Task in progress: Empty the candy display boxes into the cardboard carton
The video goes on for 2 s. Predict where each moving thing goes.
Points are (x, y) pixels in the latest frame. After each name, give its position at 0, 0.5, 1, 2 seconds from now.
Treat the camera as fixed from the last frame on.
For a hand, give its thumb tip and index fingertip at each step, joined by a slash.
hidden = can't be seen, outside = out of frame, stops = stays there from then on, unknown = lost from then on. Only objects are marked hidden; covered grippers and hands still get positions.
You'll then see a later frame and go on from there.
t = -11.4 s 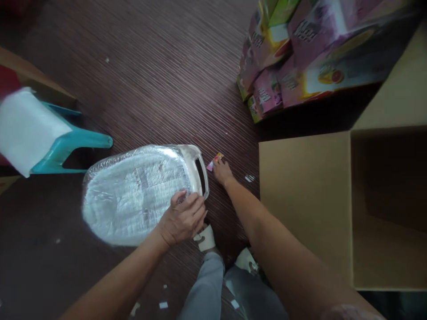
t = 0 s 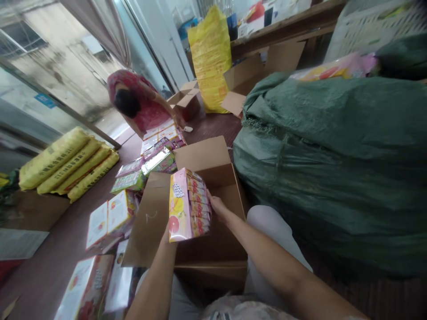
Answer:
pink and yellow candy display box: (187, 205) (182, 203) (187, 211) (209, 225)
bunch of wrapped candy packets: (199, 204) (197, 207) (219, 226) (219, 226)
right hand: (205, 188)/(207, 202) (204, 192)/(204, 203) (199, 206)/(201, 201) (216, 243)/(218, 220)

